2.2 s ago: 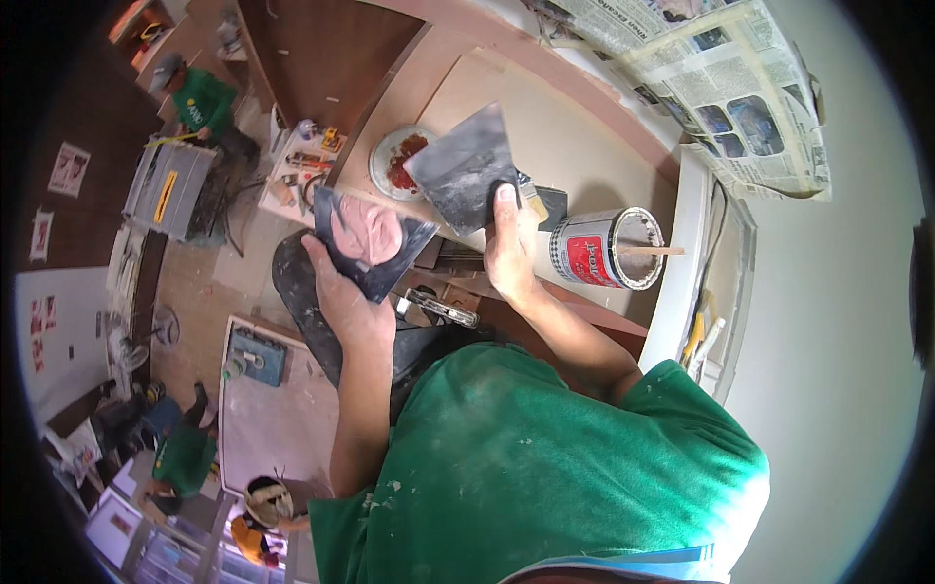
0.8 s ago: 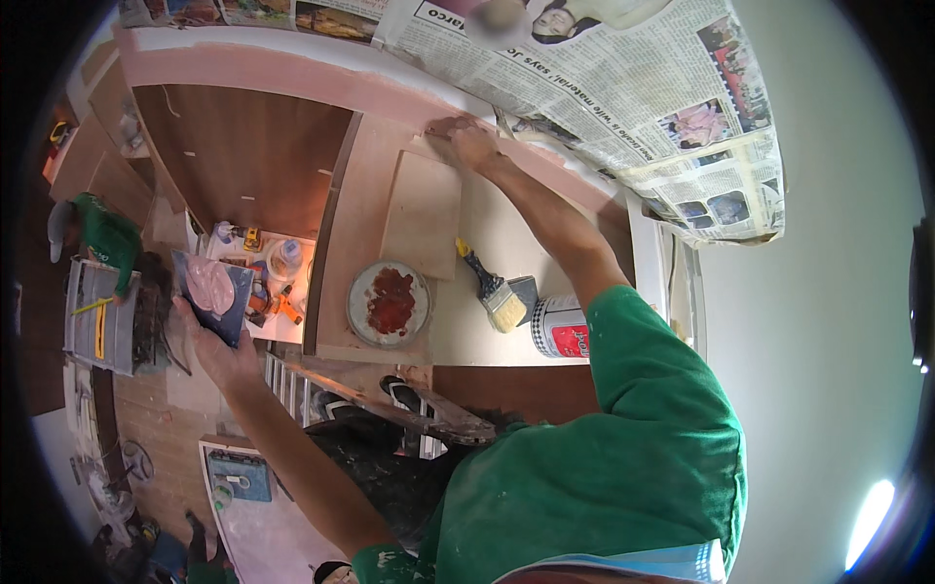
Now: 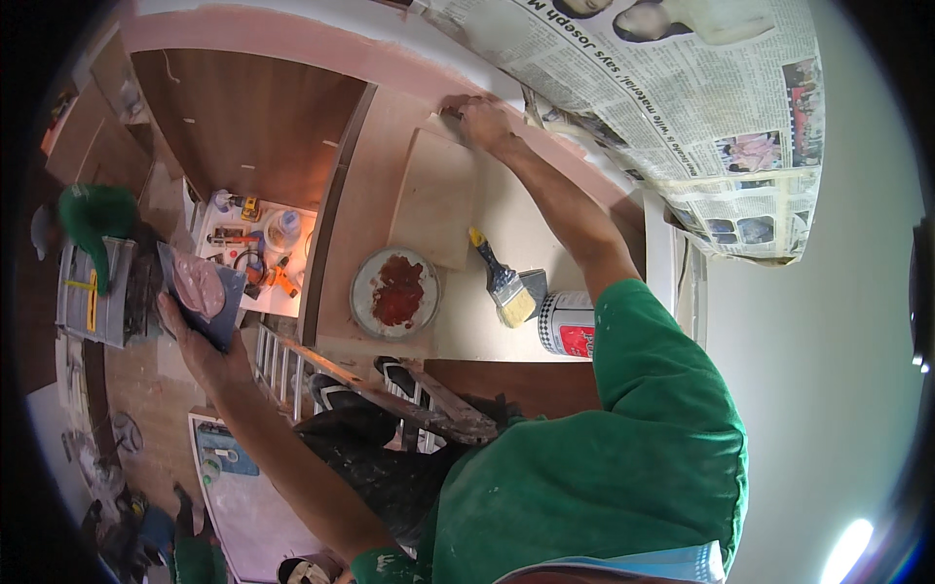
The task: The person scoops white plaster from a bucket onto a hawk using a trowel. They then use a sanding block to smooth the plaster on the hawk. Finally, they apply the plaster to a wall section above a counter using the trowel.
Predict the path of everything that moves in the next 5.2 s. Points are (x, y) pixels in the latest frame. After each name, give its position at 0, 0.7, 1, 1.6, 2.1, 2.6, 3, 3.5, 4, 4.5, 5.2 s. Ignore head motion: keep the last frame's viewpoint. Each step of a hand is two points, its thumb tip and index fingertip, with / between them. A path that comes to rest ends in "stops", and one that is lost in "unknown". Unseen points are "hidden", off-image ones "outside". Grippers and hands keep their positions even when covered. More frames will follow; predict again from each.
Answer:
dark metal putty plate (hawk): (202, 292) (200, 298) (205, 289) (202, 278) (282, 301) (464, 467) (507, 465) (555, 481) (585, 487) (572, 489) (606, 506)
gray metal scraper blade: (453, 117) (454, 118) (433, 120) (453, 130) (520, 307) (542, 425) (618, 419) (625, 533) (641, 450) (651, 466) (648, 497)
left hand: (161, 297)/(175, 278) (161, 297)/(177, 282) (166, 289)/(181, 271) (160, 285)/(176, 268) (224, 345)/(236, 295) (455, 563)/(417, 462) (479, 496)/(469, 453) (528, 486)/(562, 458) (556, 494)/(569, 454) (559, 502)/(533, 464) (594, 508)/(628, 457)
right hand: (462, 119)/(462, 117) (460, 122)/(459, 115) (437, 130)/(431, 119) (459, 139)/(457, 126) (551, 292)/(515, 282) (568, 409)/(543, 402) (658, 403)/(624, 390) (625, 536)/(640, 550) (635, 457)/(631, 478) (668, 471)/(648, 482) (646, 499)/(644, 518)

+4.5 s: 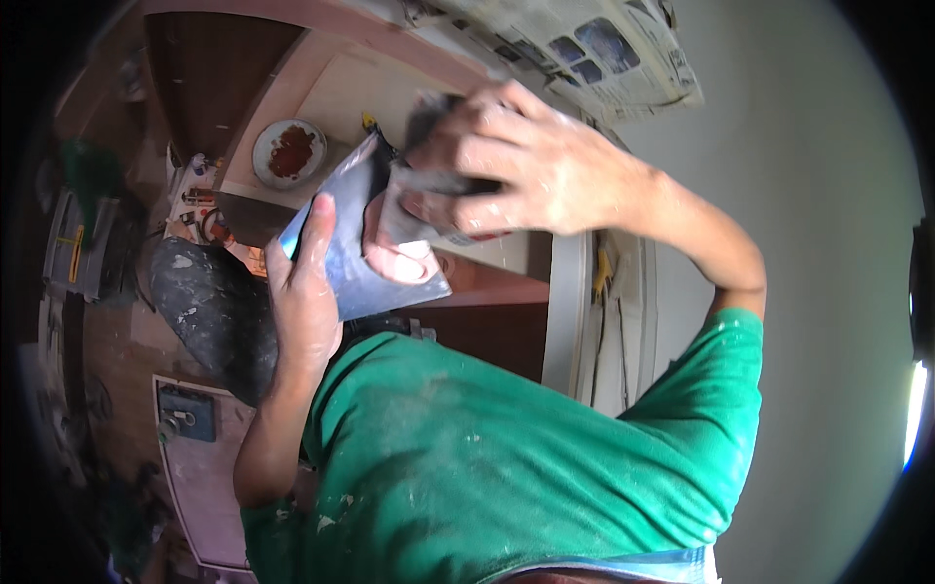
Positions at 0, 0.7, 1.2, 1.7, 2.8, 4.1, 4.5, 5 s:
dark metal putty plate (hawk): (365, 241) (378, 227) (359, 216) (367, 212) (314, 199) (314, 271) (266, 224) (276, 201)
gray metal scraper blade: (435, 172) (450, 232) (482, 139) (475, 194) (452, 218) (354, 210) (394, 224) (370, 213)
left hand: (315, 199)/(321, 199) (333, 178)/(403, 160) (285, 194)/(324, 170) (305, 191)/(335, 180) (252, 175)/(280, 160) (343, 249)/(343, 256) (267, 256)/(213, 225) (260, 238)/(232, 230)
right hand: (490, 214)/(444, 207) (462, 256)/(441, 257) (494, 164)/(480, 140) (489, 235)/(465, 192) (461, 204)/(449, 220) (375, 200)/(353, 198) (421, 213)/(401, 210) (388, 209)/(371, 202)

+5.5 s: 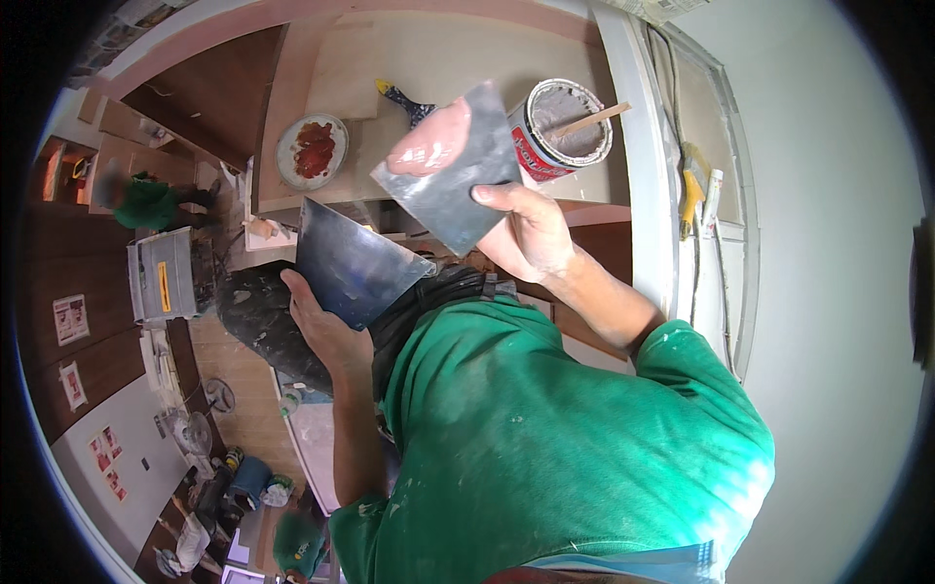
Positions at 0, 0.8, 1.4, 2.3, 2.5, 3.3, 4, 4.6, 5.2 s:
dark metal putty plate (hawk): (355, 266) (372, 265) (349, 259) (272, 241) (278, 208) (223, 154) (188, 166) (180, 178) (178, 181)
gray metal scraper blade: (453, 168) (457, 134) (397, 217) (357, 206) (344, 185) (444, 24) (449, 5) (411, 6) (372, 3)
left hand: (287, 280)/(307, 259) (293, 247)/(325, 217) (279, 231)/(327, 198) (287, 315)/(253, 242) (292, 265)/(269, 206) (213, 155)/(219, 141) (180, 167)/(182, 159) (173, 180)/(173, 173) (170, 183)/(173, 169)
right hand: (485, 187)/(444, 149) (499, 169)/(463, 168) (448, 254)/(411, 262) (372, 161)/(356, 162) (356, 138)/(343, 145) (439, 25)/(438, 22) (451, 2)/outside (396, 5)/(416, 4) (355, 14)/(382, 3)

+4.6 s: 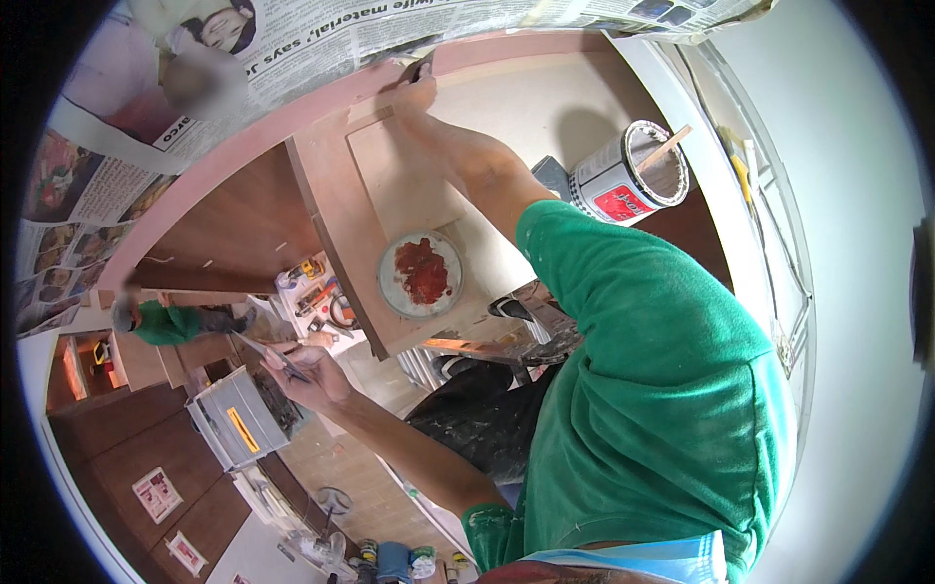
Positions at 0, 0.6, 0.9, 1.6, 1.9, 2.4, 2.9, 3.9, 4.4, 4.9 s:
dark metal putty plate (hawk): (275, 358) (272, 361) (271, 362) (270, 358) (270, 356) (267, 368) (267, 379) (304, 332) (470, 352) (409, 425)
gray metal scraper blade: (418, 69) (377, 77) (346, 89) (475, 65) (469, 59) (404, 72) (331, 98) (351, 207) (506, 308) (560, 357)
left hand: (266, 362)/(264, 356) (262, 366)/(258, 351) (265, 365)/(258, 351) (257, 362)/(270, 369) (259, 365)/(258, 354) (262, 375)/(254, 362) (263, 384)/(252, 368) (273, 354)/(278, 326) (394, 366)/(418, 297) (450, 493)/(395, 448)
right hand: (403, 73)/(420, 64) (362, 95)/(388, 74) (335, 103)/(354, 89) (471, 77)/(468, 70) (459, 67)/(466, 54) (382, 86)/(402, 64) (322, 115)/(345, 91) (370, 222)/(336, 203) (527, 302)/(503, 349) (586, 328)/(545, 330)

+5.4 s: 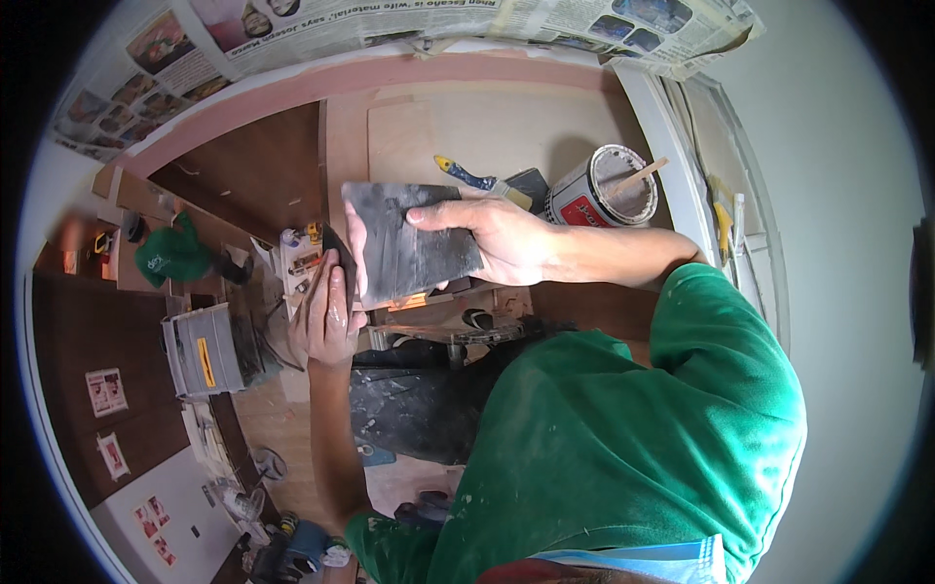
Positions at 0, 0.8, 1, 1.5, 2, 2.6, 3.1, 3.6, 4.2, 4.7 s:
dark metal putty plate (hawk): (337, 270) (259, 261) (256, 263) (252, 269) (249, 273) (239, 271) (256, 267) (367, 235) (314, 259) (354, 274)
gray metal scraper blade: (409, 241) (525, 82) (527, 81) (530, 81) (511, 71) (464, 69) (416, 82) (422, 253) (468, 176) (416, 255)
left hand: (360, 313)/(335, 264) (247, 264)/(252, 251) (245, 265)/(250, 255) (243, 270)/(248, 258) (236, 272)/(242, 259) (230, 276)/(235, 266) (239, 273)/(242, 260) (336, 222)/(373, 204) (276, 322)/(280, 266) (384, 331)/(350, 276)
right hand: (419, 212)/(395, 221) (522, 89)/(527, 82) (524, 88)/(529, 79) (524, 83)/(529, 77) (503, 79)/(518, 72) (450, 77)/(474, 70) (407, 90)/(412, 83) (440, 268)/(412, 258) (486, 177)/(460, 151) (429, 241)/(405, 231)

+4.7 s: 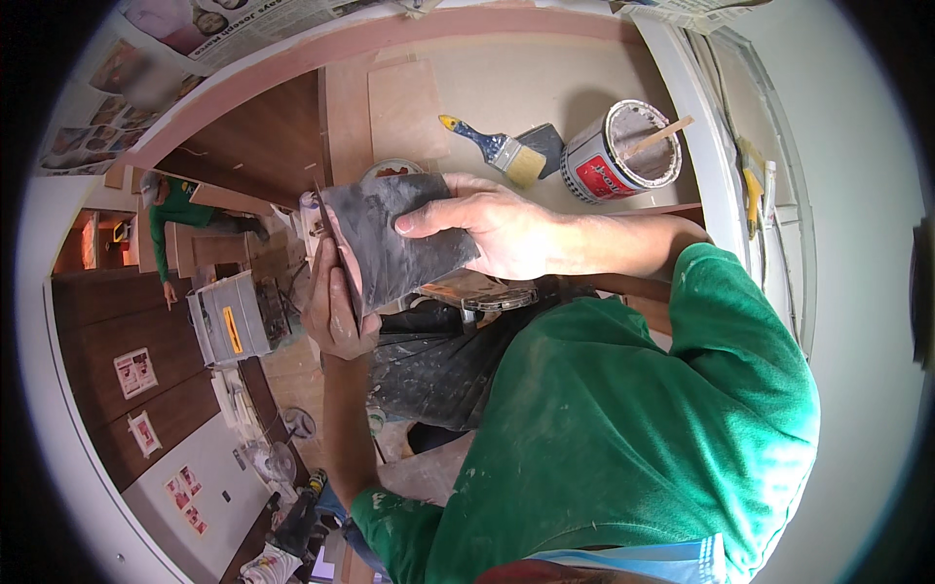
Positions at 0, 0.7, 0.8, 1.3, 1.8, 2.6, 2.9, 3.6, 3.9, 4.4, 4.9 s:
dark metal putty plate (hawk): (336, 260) (286, 265) (277, 266) (272, 272) (269, 269) (269, 278) (269, 267) stops
gray metal scraper blade: (397, 237) (504, 59) (525, 53) (571, 34) (571, 38) (500, 23) (463, 26) (574, 41) (579, 41) stops
left hand: (371, 315)/(332, 263) (269, 279)/(271, 265) (267, 283)/(267, 269) (263, 280)/(263, 266) (261, 280)/(263, 267) (265, 284)/(259, 271) (260, 273)/(262, 259) (263, 273)/(264, 262) stops
right hand: (409, 222)/(387, 210) (506, 63)/(504, 57) (521, 56)/(523, 50) (565, 41)/(570, 34) (570, 30)/(565, 28) (497, 27)/(503, 31) (449, 36)/(471, 30) (568, 42)/(572, 36) (577, 43)/(577, 39) stops

